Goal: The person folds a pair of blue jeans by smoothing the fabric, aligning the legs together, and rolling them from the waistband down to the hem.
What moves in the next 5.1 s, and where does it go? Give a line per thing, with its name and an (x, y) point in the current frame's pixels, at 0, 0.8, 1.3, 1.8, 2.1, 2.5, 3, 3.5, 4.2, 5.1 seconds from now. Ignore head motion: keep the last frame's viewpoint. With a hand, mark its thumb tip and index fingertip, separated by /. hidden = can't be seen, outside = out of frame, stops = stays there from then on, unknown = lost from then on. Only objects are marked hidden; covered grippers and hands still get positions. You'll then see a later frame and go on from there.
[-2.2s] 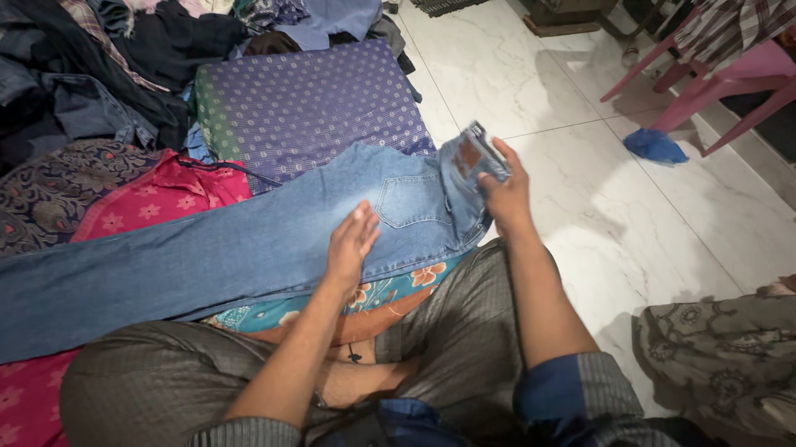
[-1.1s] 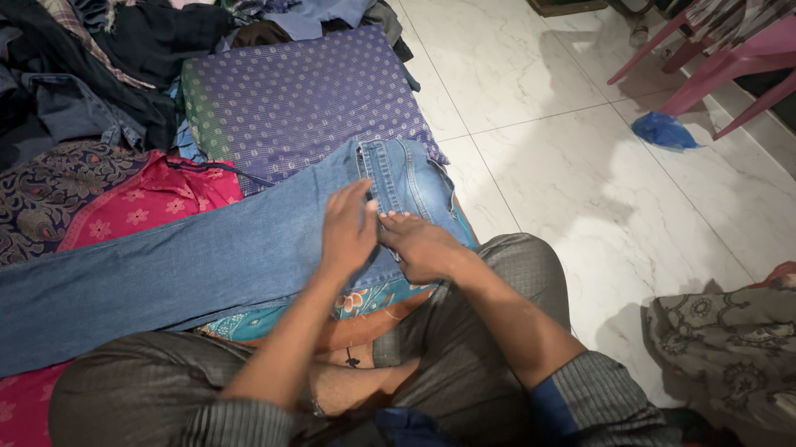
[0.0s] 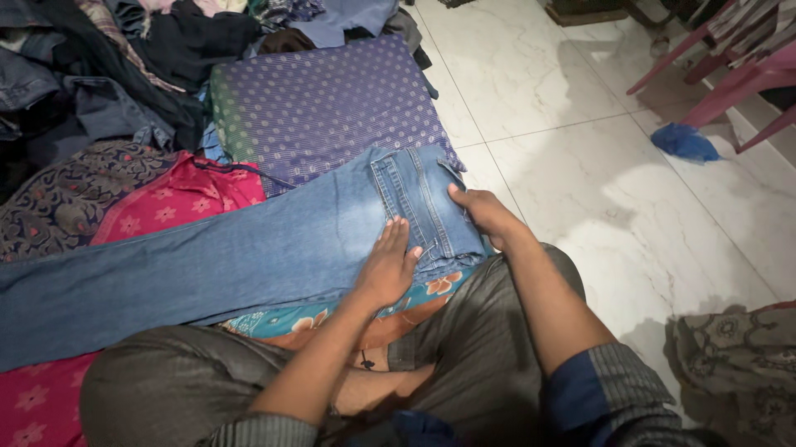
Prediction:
blue jeans: (249, 255) (220, 278) (213, 273) (220, 268) (218, 266) (215, 257) (293, 250) (303, 251) (299, 241) (295, 241)
left hand: (417, 249)/(401, 221) (333, 204)/(368, 209) (311, 216)/(326, 224) (335, 194)/(350, 204) (317, 204)/(329, 215) (329, 145)/(315, 140) (329, 155)/(320, 172) (350, 146)/(333, 151) (356, 157)/(336, 160) (300, 130)/(295, 145)
right hand: (451, 189)/(450, 205) (344, 211)/(374, 165) (318, 227)/(334, 185) (347, 207)/(351, 183) (341, 224)/(336, 203) (337, 224)/(334, 205) (334, 228)/(332, 207) (325, 235)/(340, 204) (339, 262)/(355, 239) (340, 259)/(362, 251)

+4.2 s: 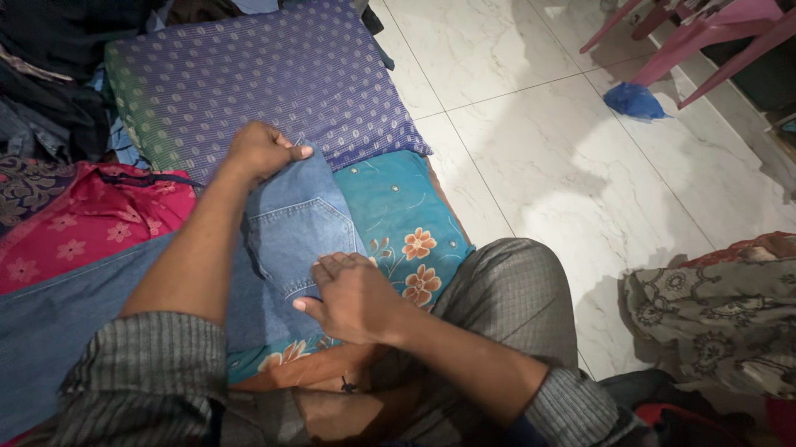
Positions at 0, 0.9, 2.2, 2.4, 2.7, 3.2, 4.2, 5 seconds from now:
blue jeans: (249, 273) (243, 277) (153, 313) (163, 315) (224, 304) (197, 310) (174, 320) (177, 298)
left hand: (308, 155)/(284, 160) (229, 132)/(226, 150) (310, 270)/(263, 247) (312, 266)/(277, 241) (367, 261)/(347, 235) (300, 239)/(323, 236) (247, 238)/(223, 240) (306, 213)/(303, 178)
right hand: (300, 302)/(317, 265) (300, 299)/(328, 279) (336, 217)/(337, 212) (330, 226)/(328, 217) (371, 208)/(370, 200) (325, 213)/(336, 174) (270, 342)/(268, 289) (273, 336)/(275, 284)

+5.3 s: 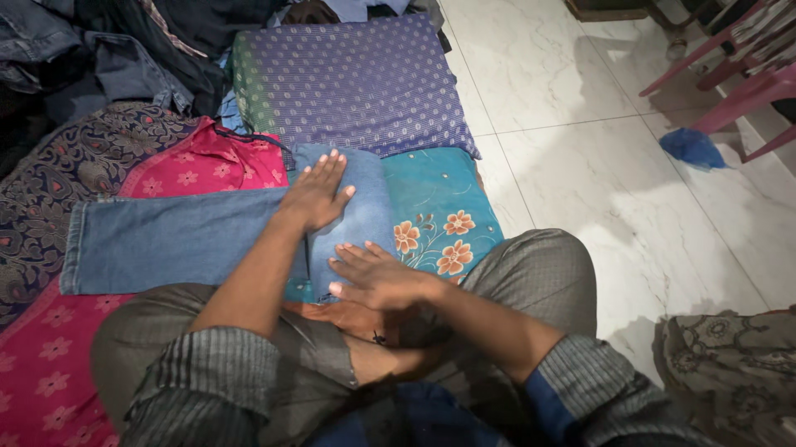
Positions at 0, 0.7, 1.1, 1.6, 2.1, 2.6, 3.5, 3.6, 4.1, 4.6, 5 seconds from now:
blue jeans: (249, 230) (254, 229) (257, 227) (254, 241) (251, 226) (260, 215) (296, 221) (299, 222) (305, 220) (326, 206) (326, 206)
left hand: (351, 186)/(342, 155) (392, 194)/(375, 153) (382, 189)/(372, 155) (341, 296)/(351, 239) (330, 303)/(341, 226) (336, 290)/(345, 208) (379, 285)/(367, 220) (382, 287)/(368, 217) (363, 297)/(347, 218) (338, 265)/(319, 211) (342, 264)/(309, 210)
right hand: (336, 294)/(331, 258) (332, 306)/(331, 257) (363, 324)/(329, 264) (383, 300)/(344, 280) (370, 285)/(340, 251) (376, 262)/(343, 229) (401, 210)/(415, 176) (401, 210)/(412, 184) (399, 196)/(424, 188) (423, 183)/(439, 177) (423, 181)/(440, 174)

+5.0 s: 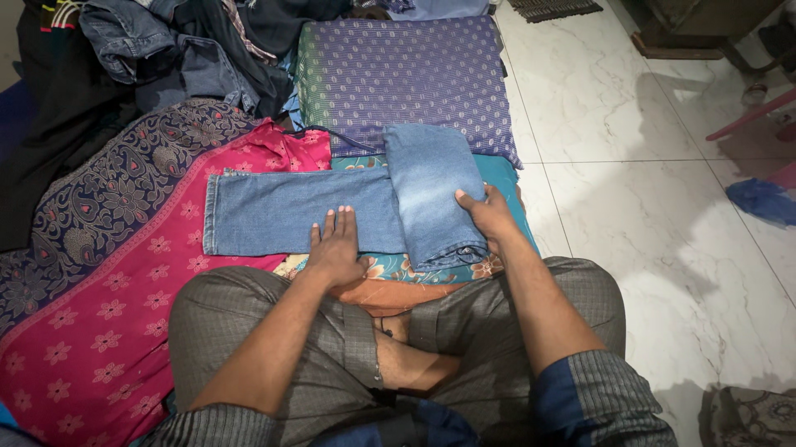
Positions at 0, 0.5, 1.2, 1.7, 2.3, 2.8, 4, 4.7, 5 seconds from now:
blue jeans: (363, 205) (356, 206) (357, 213) (356, 203) (355, 203) (325, 203) (326, 198) (327, 201) (319, 201)
left hand: (370, 262)/(346, 207) (412, 193)/(397, 165) (338, 170)/(353, 172) (322, 181)/(313, 174) (330, 176)/(319, 165) (311, 169)/(312, 187) (317, 166)/(297, 165) (310, 194)/(296, 204) (305, 199)/(294, 208)
right hand: (458, 192)/(476, 188) (454, 190)/(467, 187) (383, 209)/(416, 148) (392, 211)/(423, 150) (380, 210)/(413, 150) (303, 224)/(325, 181) (333, 244)/(325, 212) (368, 189)/(374, 189) (341, 194)/(363, 173)

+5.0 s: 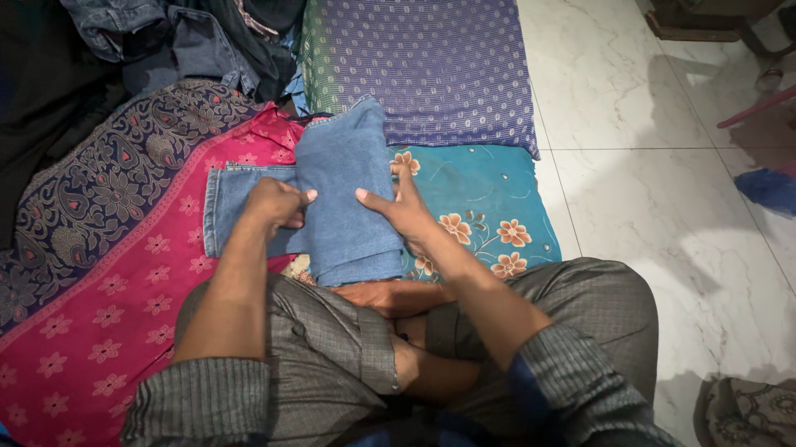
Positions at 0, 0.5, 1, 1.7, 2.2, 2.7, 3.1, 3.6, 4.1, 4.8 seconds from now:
blue jeans: (333, 199) (441, 194) (465, 195) (451, 199) (434, 191) (433, 195) (467, 192) (399, 199) stops
left hand: (316, 194)/(304, 204) (355, 186)/(356, 186) (370, 172)/(364, 174) (340, 163)/(333, 186) (320, 149)/(318, 165) (345, 164)/(336, 174) (379, 186)/(383, 188) (331, 151)/(380, 165) (348, 147)/(375, 157) (366, 166)/(374, 168)
right hand: (360, 194)/(382, 169) (483, 183)/(496, 154) (510, 192)/(509, 167) (499, 188)/(504, 180) (492, 188)/(504, 180) (476, 186)/(489, 178) (489, 172)/(500, 153) (352, 207)/(369, 165) (374, 210)/(374, 175) (387, 272)/(386, 227)

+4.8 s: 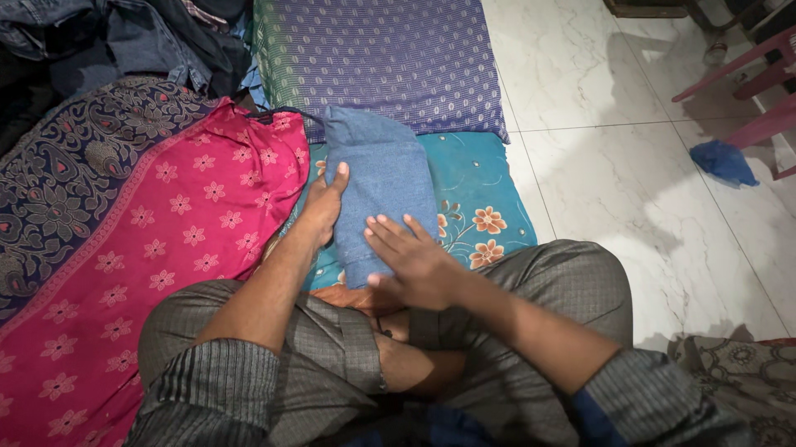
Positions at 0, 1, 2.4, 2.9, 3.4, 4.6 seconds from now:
right hand: (374, 274)/(370, 228) (379, 245)/(372, 205) (406, 273)/(402, 244) (360, 179)/(352, 138) (362, 277)/(346, 234) (342, 207)/(341, 157)

